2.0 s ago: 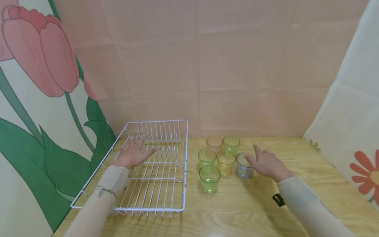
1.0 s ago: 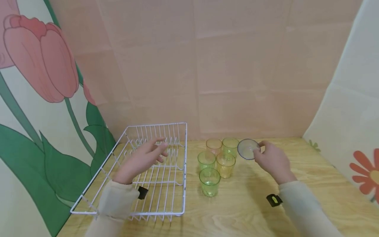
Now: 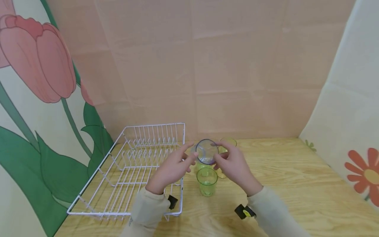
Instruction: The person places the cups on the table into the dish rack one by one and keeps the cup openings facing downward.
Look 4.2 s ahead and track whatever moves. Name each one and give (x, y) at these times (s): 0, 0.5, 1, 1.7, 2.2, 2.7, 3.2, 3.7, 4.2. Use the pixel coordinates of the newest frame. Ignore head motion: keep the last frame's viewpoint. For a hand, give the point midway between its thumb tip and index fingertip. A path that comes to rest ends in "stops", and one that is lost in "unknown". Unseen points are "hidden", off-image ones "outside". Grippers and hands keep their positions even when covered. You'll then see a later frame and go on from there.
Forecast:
clear blue cup: (207, 151) (203, 152) (204, 153) (201, 154) (201, 154) (200, 155) (201, 158) (200, 159) (194, 163)
left hand: (207, 147) (205, 147) (209, 149) (205, 147) (207, 149) (205, 148) (207, 150) (207, 154) (207, 159)
right hand: (223, 149) (221, 145) (220, 148) (218, 150) (215, 153) (213, 154) (212, 155) (211, 157) (205, 163)

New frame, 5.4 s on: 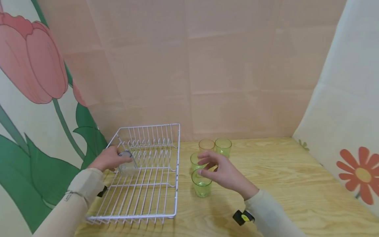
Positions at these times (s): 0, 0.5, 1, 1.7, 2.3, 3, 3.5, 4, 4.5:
clear blue cup: (127, 163) (121, 167) (120, 168) stops
clear green cup: (202, 183) (202, 183) (202, 183) (202, 183) (202, 183) (202, 183) (201, 182) (199, 175) (195, 165)
left hand: (136, 160) (128, 165) (127, 165) (127, 165) (132, 155) (176, 161) (184, 161) (192, 165) (196, 160)
right hand: (207, 164) (207, 166) (207, 167) (210, 168) (218, 170) (218, 176) (219, 177) (217, 170) (214, 162)

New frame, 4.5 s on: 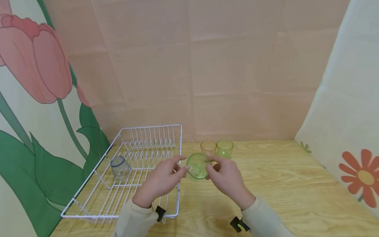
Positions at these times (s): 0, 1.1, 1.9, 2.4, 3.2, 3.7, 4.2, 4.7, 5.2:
right hand: (216, 163) (217, 155) (212, 162) (211, 162) (209, 162) (207, 165) (207, 166) (205, 168) (204, 170)

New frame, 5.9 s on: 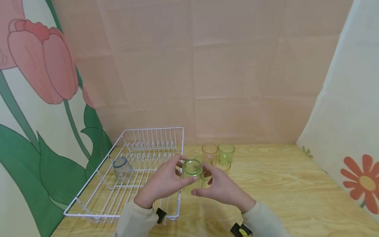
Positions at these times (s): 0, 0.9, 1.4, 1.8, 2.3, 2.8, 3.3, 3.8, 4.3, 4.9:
clear green cup: (193, 174) (183, 174) (156, 163) (146, 163) (142, 166) stops
left hand: (203, 170) (193, 170) (164, 157) (154, 157) (151, 160) (150, 162) (149, 162) (148, 161) (152, 157) (208, 190)
right hand: (202, 180) (201, 180) (205, 179) (206, 179) (206, 180) (206, 181) (206, 183) (205, 184) (207, 182) (217, 174)

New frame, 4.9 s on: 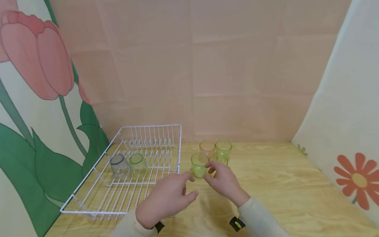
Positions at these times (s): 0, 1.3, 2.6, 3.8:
clear yellow cup: (220, 162) (220, 162) (217, 163) (198, 155)
left hand: (206, 187) (164, 154) (177, 165) (198, 152)
right hand: (214, 172) (234, 162) (235, 159) (215, 153)

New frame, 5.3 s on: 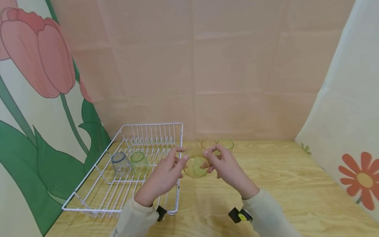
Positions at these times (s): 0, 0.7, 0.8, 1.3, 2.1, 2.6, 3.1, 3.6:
right hand: (214, 153) (214, 154) (214, 154) (212, 158) (208, 158) (209, 157) (208, 159) (206, 163)

